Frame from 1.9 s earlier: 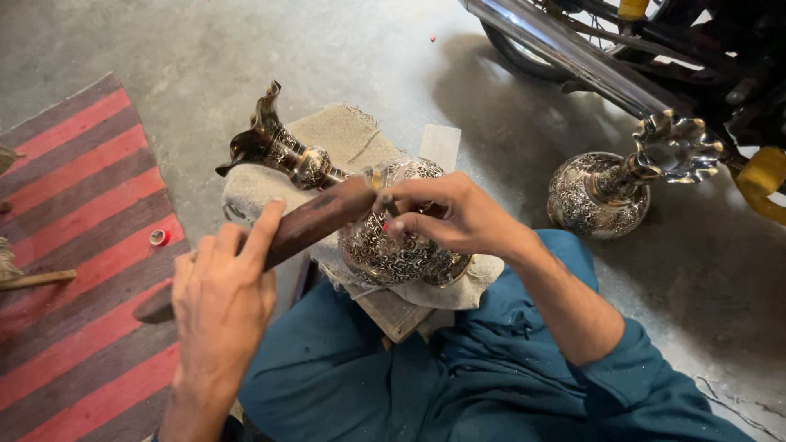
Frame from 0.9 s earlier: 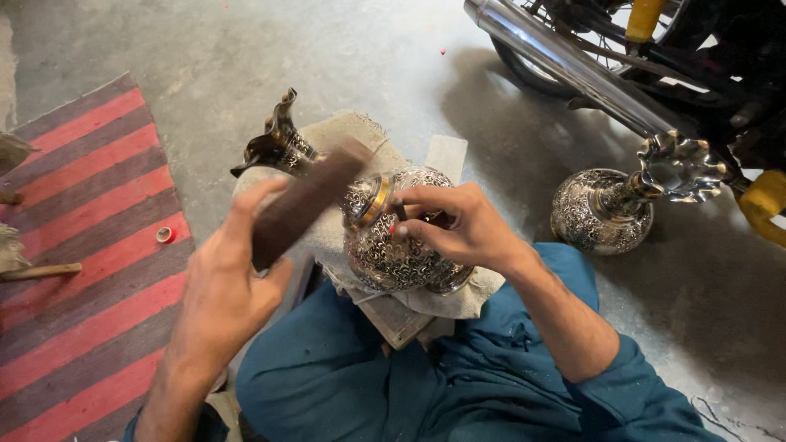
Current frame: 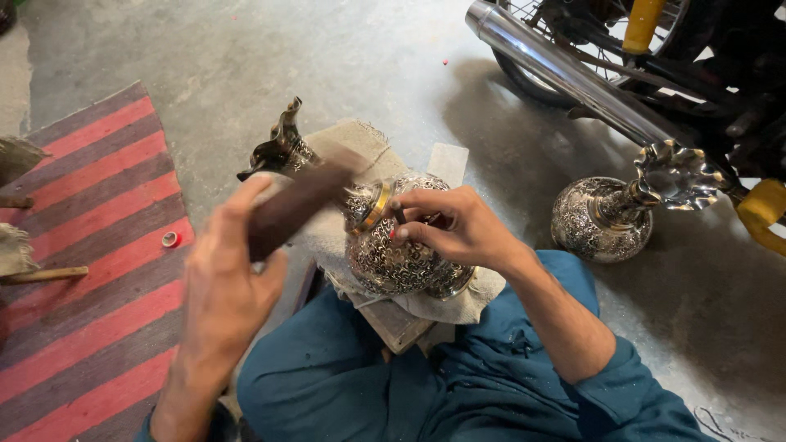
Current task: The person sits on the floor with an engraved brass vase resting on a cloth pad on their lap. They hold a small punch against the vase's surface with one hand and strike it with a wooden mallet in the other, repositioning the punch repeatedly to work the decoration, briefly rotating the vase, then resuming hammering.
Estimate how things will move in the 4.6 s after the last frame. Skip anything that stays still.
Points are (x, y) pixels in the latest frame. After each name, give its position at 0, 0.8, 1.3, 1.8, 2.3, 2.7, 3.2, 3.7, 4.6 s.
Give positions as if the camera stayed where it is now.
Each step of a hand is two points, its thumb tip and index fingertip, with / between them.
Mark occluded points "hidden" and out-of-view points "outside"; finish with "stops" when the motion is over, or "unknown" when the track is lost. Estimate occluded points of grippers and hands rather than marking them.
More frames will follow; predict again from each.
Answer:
dark wooden mallet stick: (273, 226) (249, 231) (291, 314) (347, 323) (297, 267) (283, 220) (275, 210) (280, 189) (262, 220)
small metal punch with red tape: (399, 216) (398, 221) (452, 189) (416, 206) (413, 208) (410, 205) (407, 203) stops
left hand: (280, 248)/(266, 179) (283, 260)/(247, 211) (339, 319)/(314, 295) (383, 323)/(364, 306) (302, 299)/(283, 240) (278, 256)/(279, 184) (277, 239)/(294, 161) (282, 237)/(280, 153) (265, 241)/(283, 172)
right hand: (401, 233)/(387, 209) (401, 237)/(386, 206) (444, 196)/(439, 177) (410, 220)/(402, 199) (409, 218)/(406, 192) (406, 220)/(400, 190) (405, 221)/(401, 187) (400, 220)/(397, 192) (402, 222)/(393, 193)

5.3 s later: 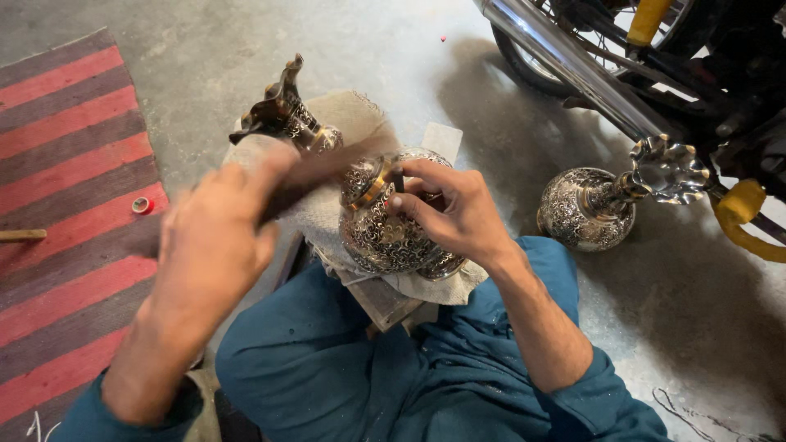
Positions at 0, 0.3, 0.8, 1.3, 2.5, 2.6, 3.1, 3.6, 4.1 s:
dark wooden mallet stick: (264, 199) (268, 194) (269, 184) (264, 167) (272, 193) (271, 177) (269, 169) (264, 159) (260, 145)
left hand: (265, 211)/(276, 138) (265, 217)/(282, 147) (271, 212)/(268, 136) (270, 216)/(276, 146) (258, 216)/(280, 147) (263, 214)/(270, 136) (265, 208)/(261, 128) (272, 205)/(261, 127) (271, 210)/(273, 132)

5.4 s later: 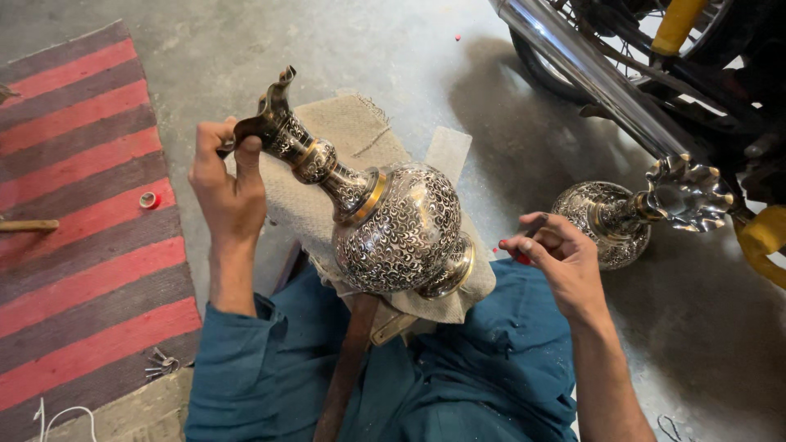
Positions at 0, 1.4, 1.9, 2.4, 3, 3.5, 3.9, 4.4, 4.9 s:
dark wooden mallet stick: (348, 366) (295, 353) (311, 333) (310, 351) (302, 325) (286, 328) (298, 306) (297, 295) (294, 301)
small metal punch with red tape: (526, 239) (414, 204) (412, 222) (387, 237) (381, 234) (405, 205) (404, 214) stops
left hand: (258, 129)/(240, 130) (339, 344)/(312, 330) (351, 318)/(331, 307) (345, 349)/(311, 338) (297, 324)/(270, 269) (297, 329)/(253, 280) (300, 318)/(261, 256) (285, 296)/(260, 218) (282, 291)/(272, 213)
right hand: (522, 241)/(521, 219) (416, 225)/(399, 199) (409, 238)/(396, 215) (400, 252)/(378, 229) (395, 245)/(372, 226) (404, 221)/(390, 200) (402, 227)/(395, 210) (398, 231)/(390, 210) (399, 228)/(392, 203)

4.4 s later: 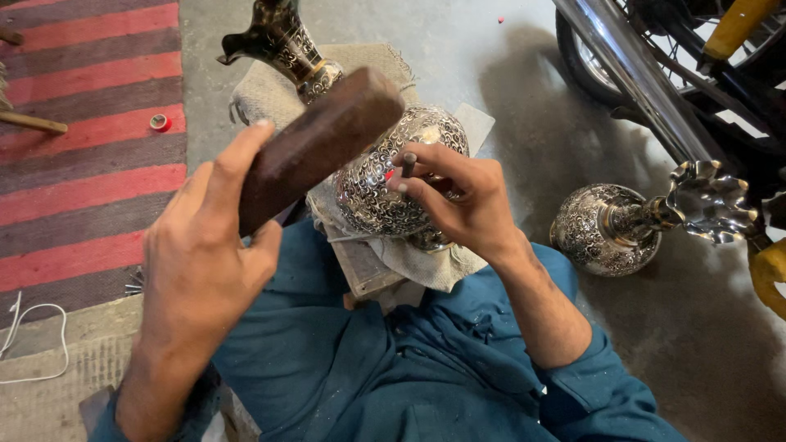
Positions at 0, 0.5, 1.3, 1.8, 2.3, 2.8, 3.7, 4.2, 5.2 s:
dark wooden mallet stick: (276, 182) (271, 185) (268, 192) (264, 195) (269, 197) (256, 182) (247, 180) (264, 210) (306, 270)
small metal punch with red tape: (405, 168) (403, 167) (400, 170) (398, 171) (395, 168) (392, 167) (390, 168) (390, 173) (398, 156)
left hand: (271, 219)/(258, 121) (268, 212)/(272, 119) (262, 197)/(269, 120) (258, 203)/(254, 137) (266, 207)/(250, 138) (265, 212)/(253, 142) (265, 220)/(250, 142) (259, 224)/(261, 153) (353, 278)/(333, 259)
right hand: (400, 182)/(396, 158) (402, 181)/(399, 152) (398, 184)/(400, 171) (398, 183)/(389, 159) (397, 182)/(388, 153) (395, 183)/(386, 155) (394, 185)/(380, 149) (390, 189)/(375, 157) (398, 179)/(387, 145)

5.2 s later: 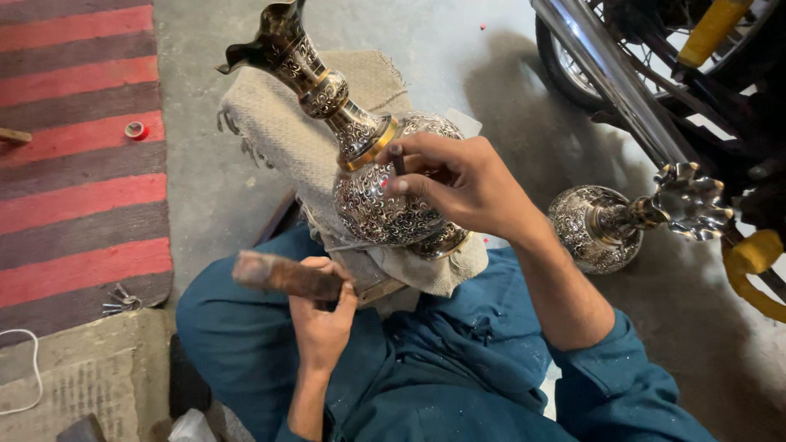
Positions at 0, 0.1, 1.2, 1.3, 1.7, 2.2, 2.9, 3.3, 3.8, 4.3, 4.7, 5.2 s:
dark wooden mallet stick: (301, 281) (304, 270) (272, 164) (250, 172) (249, 178) (266, 177) (254, 172) (272, 185) (267, 142) (271, 171) (257, 144) (270, 165)
left hand: (350, 287)/(329, 268) (341, 292)/(316, 267) (264, 194)/(283, 118) (258, 190)/(274, 106) (251, 192)/(276, 119) (258, 190)/(267, 110) (242, 189)/(272, 120) (274, 229)/(255, 150) (275, 200)/(253, 101) (262, 191)/(270, 106) (273, 187)/(254, 92) (274, 204)/(276, 128)
right hand: (398, 187)/(387, 154) (401, 183)/(389, 155) (406, 191)/(400, 161) (405, 191)/(402, 164) (405, 189)/(398, 158) (402, 190)/(398, 156) (405, 187)/(402, 153) (407, 183)/(400, 148) (398, 187)/(391, 149) (400, 181)/(394, 146) (402, 184)/(394, 149) (401, 184)/(388, 149)

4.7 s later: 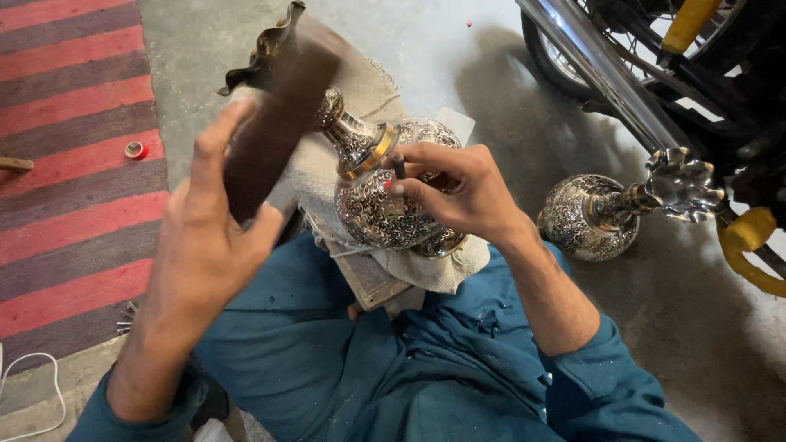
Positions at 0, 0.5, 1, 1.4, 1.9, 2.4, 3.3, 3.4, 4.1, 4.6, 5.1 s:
dark wooden mallet stick: (260, 160) (273, 178) (278, 189) (275, 186) (269, 195) (300, 275) (243, 219) (262, 221) (278, 213) (237, 206) (273, 224)
small metal punch with red tape: (398, 171) (396, 171) (395, 174) (393, 174) (395, 172) (382, 167) (371, 177) (371, 178) (372, 177) (369, 174) (380, 175)
left hand: (278, 199)/(255, 111) (280, 215)/(277, 143) (277, 213)/(271, 142) (269, 212)/(267, 139) (264, 223)/(253, 153) (351, 275)/(329, 261) (284, 253)/(243, 205) (286, 256)/(253, 191) (275, 244)/(253, 176) (272, 237)/(246, 170) (286, 255)/(256, 194)
right hand: (402, 186)/(391, 153) (400, 187)/(386, 154) (395, 188)/(389, 165) (389, 190)/(383, 174) (397, 186)/(380, 160) (393, 191)/(372, 167) (383, 202)/(359, 180) (385, 200)/(358, 178) (379, 199)/(364, 184) (382, 197)/(362, 181) (386, 194)/(367, 170)

